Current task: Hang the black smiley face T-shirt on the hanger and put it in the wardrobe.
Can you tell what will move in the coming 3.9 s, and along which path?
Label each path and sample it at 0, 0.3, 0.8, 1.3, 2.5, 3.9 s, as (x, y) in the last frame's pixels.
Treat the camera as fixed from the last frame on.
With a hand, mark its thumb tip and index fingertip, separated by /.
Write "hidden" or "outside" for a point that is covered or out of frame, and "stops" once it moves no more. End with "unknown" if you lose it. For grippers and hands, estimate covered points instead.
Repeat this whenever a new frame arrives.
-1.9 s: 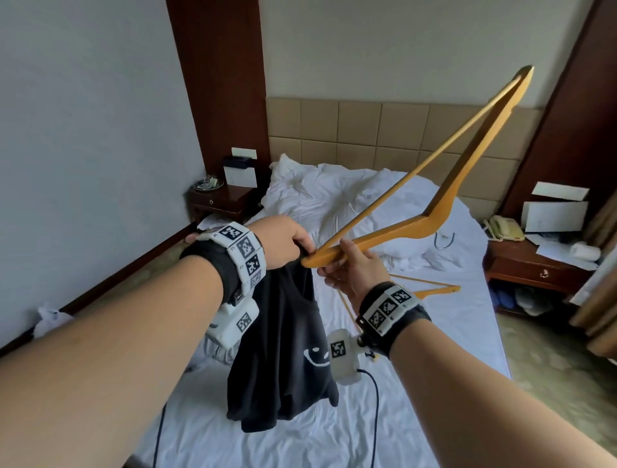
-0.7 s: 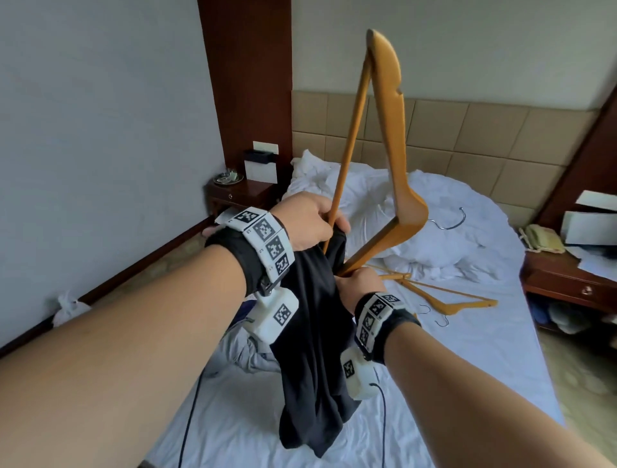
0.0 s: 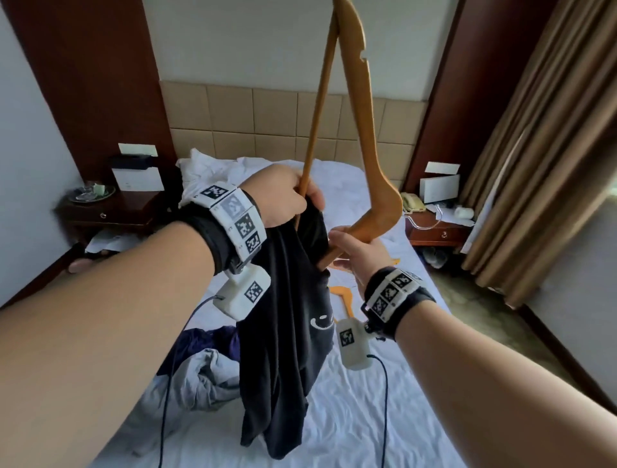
black smiley face T-shirt: (284, 333) (291, 304) (325, 306) (354, 312) (322, 184) (334, 248)
wooden hanger: (380, 201) (369, 218) (388, 232) (403, 252) (359, 23) (343, 106)
left hand: (294, 201)/(319, 208) (272, 180)/(302, 171) (276, 213)/(275, 207) (287, 240)/(312, 236) (321, 54)/(312, 51) (317, 130)/(308, 137)
right hand: (329, 238)/(331, 238) (334, 248)/(331, 244) (380, 265)/(386, 261) (401, 276)/(401, 268) (370, 64)/(373, 55) (437, 163)/(426, 157)

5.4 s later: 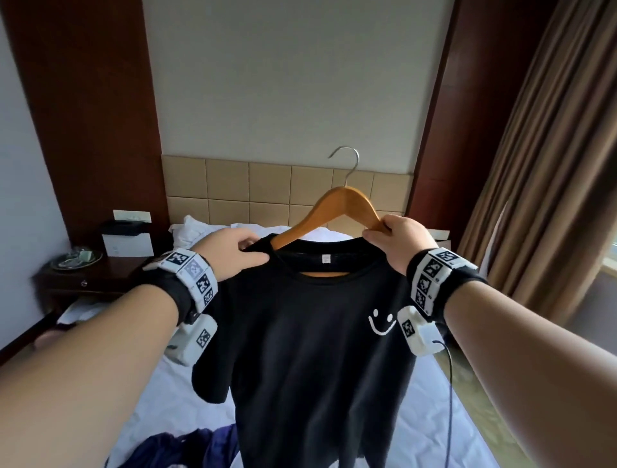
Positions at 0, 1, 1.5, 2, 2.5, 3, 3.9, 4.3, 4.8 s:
black smiley face T-shirt: (318, 357) (309, 388) (251, 429) (188, 433) outside hidden hidden hidden hidden
wooden hanger: (343, 204) (325, 225) (278, 280) (186, 258) outside hidden hidden hidden hidden
left hand: (268, 256)/(262, 249) (279, 265)/(262, 263) (228, 318)/(208, 322) (126, 318)/(107, 320) unknown
right hand: (364, 231)/(378, 240) (352, 250)/(370, 259) (302, 307)/(319, 320) (220, 283)/(237, 284) outside/(13, 326) outside unknown

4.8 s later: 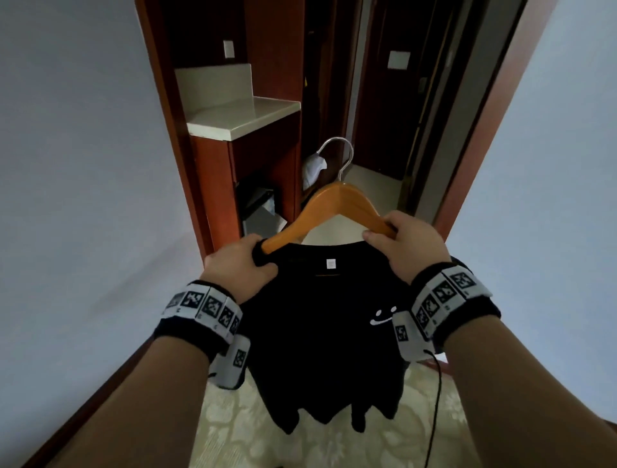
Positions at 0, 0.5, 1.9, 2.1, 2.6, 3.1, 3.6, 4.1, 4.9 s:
black smiley face T-shirt: (326, 338) (306, 248) (328, 143) (333, 122) (352, 76) (344, 76) (340, 75) (330, 67) (312, 71)
wooden hanger: (339, 200) (329, 160) (338, 89) (343, 66) (356, 25) (349, 27) (342, 31) (325, 29) (305, 36)
left hand: (276, 264)/(268, 254) (297, 186)/(286, 191) (322, 104)/(316, 110) (328, 80)/(322, 87) (343, 40)/(336, 46) (337, 39)/(331, 43) (332, 40)/(327, 44) (320, 37)/(315, 41) (302, 42)/(297, 47)
right hand: (366, 230)/(378, 235) (346, 183)/(355, 187) (348, 102)/(354, 108) (353, 77)/(359, 83) (365, 35)/(371, 42) (357, 38)/(361, 42) (353, 43)/(357, 46) (335, 38)/(338, 42) (314, 43)/(315, 44)

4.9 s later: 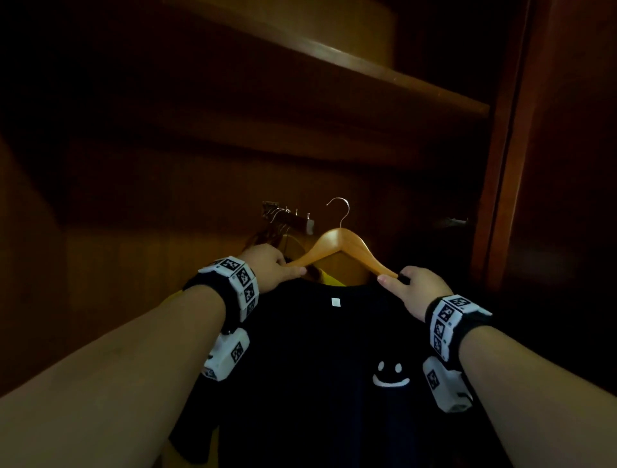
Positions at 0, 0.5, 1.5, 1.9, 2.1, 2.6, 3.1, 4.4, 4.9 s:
black smiley face T-shirt: (328, 386) (321, 362) (286, 376) (278, 378) (280, 385) (285, 401) (295, 411) (313, 412) (287, 414)
wooden hanger: (340, 241) (308, 236) (286, 253) (283, 253) (285, 252) stops
left hand: (305, 266)/(282, 277) (275, 269)/(252, 284) (241, 282)/(219, 264) (237, 284)/(218, 268) (239, 283)/(221, 267) (210, 304)/(202, 299) (213, 312)/(205, 309) (243, 326)/(215, 293) (236, 341)/(212, 307)
right hand: (379, 273)/(400, 268) (343, 261)/(356, 265) (313, 282)/(320, 261) (310, 288)/(322, 263) (316, 290)/(324, 263) (342, 292)/(340, 280) (344, 296)/(341, 280) (336, 290)/(338, 282) (345, 308)/(340, 287)

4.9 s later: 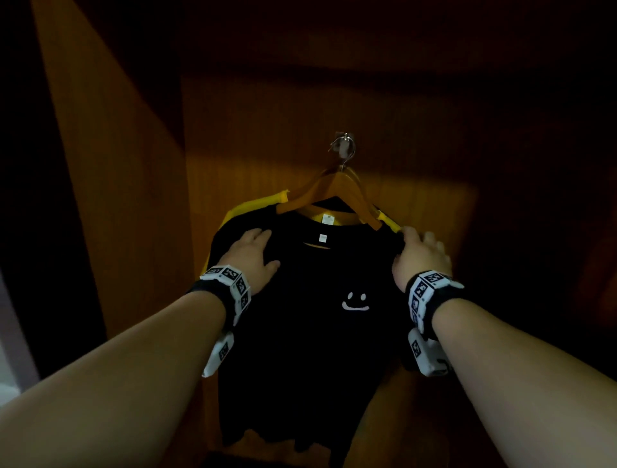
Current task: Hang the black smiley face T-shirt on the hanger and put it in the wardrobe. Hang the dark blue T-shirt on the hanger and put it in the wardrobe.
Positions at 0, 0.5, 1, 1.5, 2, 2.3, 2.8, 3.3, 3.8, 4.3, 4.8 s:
black smiley face T-shirt: (307, 333) (309, 365) hidden hidden hidden hidden hidden hidden hidden hidden hidden
left hand: (278, 259)/(267, 227) (141, 233)/(117, 193) unknown
right hand: (401, 257)/(404, 234) (284, 225)/(294, 193) outside unknown

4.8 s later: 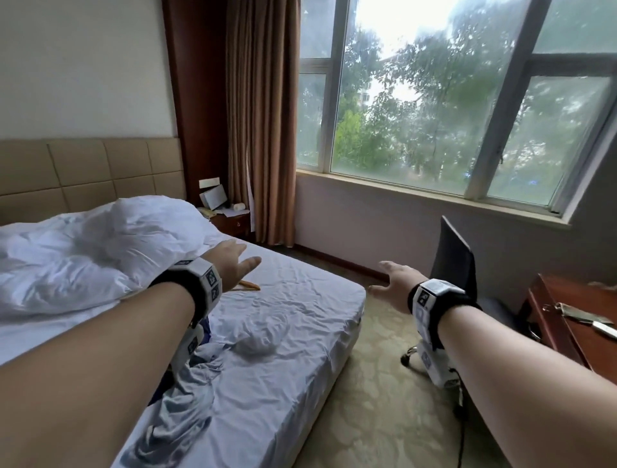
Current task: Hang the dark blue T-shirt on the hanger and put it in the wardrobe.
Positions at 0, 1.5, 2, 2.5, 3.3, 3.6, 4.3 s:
dark blue T-shirt: (201, 336) (201, 336) (201, 336) (179, 349) (172, 308) (177, 268) (234, 197)
left hand: (257, 256)/(241, 244) (176, 330)/(158, 337) (168, 357)/(170, 369) (170, 378)/(157, 369) (138, 311)/(136, 309) (140, 235)/(139, 229) (214, 131)/(224, 124)
right hand: (369, 286)/(383, 261) (228, 308)/(224, 302) (211, 326)/(205, 322) (204, 341)/(191, 330) (196, 296)/(197, 297) (211, 268)/(208, 268) (245, 190)/(247, 190)

